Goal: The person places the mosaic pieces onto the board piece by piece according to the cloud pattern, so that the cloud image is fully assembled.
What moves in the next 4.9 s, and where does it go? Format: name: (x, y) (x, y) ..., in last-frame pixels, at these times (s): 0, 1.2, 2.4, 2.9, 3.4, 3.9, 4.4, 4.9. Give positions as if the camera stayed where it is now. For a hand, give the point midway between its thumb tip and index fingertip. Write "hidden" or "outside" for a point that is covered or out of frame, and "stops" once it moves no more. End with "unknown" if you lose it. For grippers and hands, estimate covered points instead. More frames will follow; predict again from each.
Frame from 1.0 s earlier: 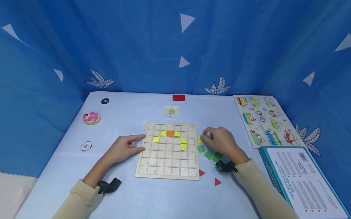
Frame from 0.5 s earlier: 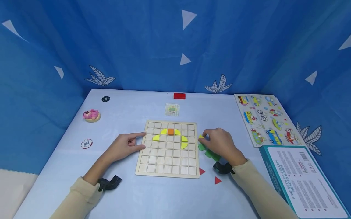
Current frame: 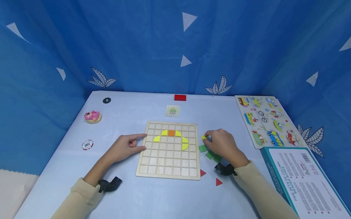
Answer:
yellow quarter-circle tile: (204, 137) (171, 143) (155, 144) stops
right hand: (204, 141) (170, 146) (153, 147) (166, 134) (199, 144) (202, 151) (202, 150) (202, 148)

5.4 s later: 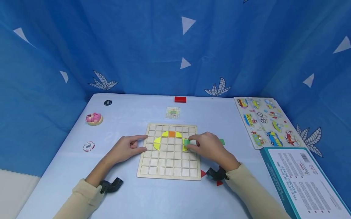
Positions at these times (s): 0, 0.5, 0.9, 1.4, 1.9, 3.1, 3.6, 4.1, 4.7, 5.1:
green square tile: (187, 142) (170, 137) (165, 140) stops
green square tile: (222, 142) (222, 142) (222, 142) (222, 142) hidden (220, 142) (220, 142) (212, 140) (177, 140) (171, 140)
right hand: (187, 145) (169, 139) (165, 141) (167, 138) (196, 144) (223, 144) (223, 144) (214, 142) (177, 141) (171, 141)

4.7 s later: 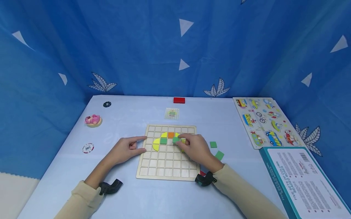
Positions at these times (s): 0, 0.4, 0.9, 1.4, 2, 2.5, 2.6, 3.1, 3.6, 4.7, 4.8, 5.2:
green square tile: (213, 145) (213, 145) (213, 145) (213, 145) (213, 144) (213, 144) (213, 144) (213, 144) (204, 141) (178, 141) stops
right hand: (176, 141) (170, 142) (171, 142) (187, 136) (216, 146) (217, 146) (217, 146) (216, 147) (207, 143) (179, 143) (179, 143) (182, 141)

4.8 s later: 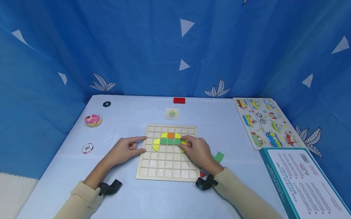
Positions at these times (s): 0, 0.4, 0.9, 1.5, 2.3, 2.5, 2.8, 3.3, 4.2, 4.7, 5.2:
green square tile: (220, 156) (220, 156) (220, 156) (220, 156) (219, 155) (219, 154) (219, 152) (199, 151) (177, 150) stops
right hand: (179, 143) (182, 141) (212, 145) (222, 157) (220, 157) (220, 157) (219, 155) (199, 153) (175, 152) (175, 151) (185, 145)

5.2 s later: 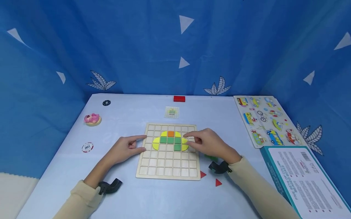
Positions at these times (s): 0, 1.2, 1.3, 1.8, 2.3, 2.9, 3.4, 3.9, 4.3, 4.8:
green square tile: (214, 159) (214, 157) (214, 157) (216, 154) (216, 153) (207, 149) (177, 147) (171, 148) stops
right hand: (185, 144) (213, 160) (213, 160) (215, 157) (215, 157) (205, 152) (175, 151) (168, 150) (167, 150) (191, 146)

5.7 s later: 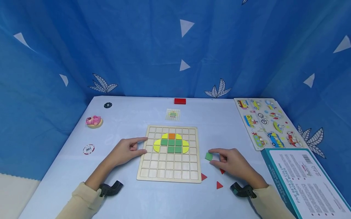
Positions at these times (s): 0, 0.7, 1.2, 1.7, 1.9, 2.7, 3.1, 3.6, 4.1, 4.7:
green square tile: (209, 156) (207, 155) (206, 154) (187, 149) (178, 149) (164, 149) stops

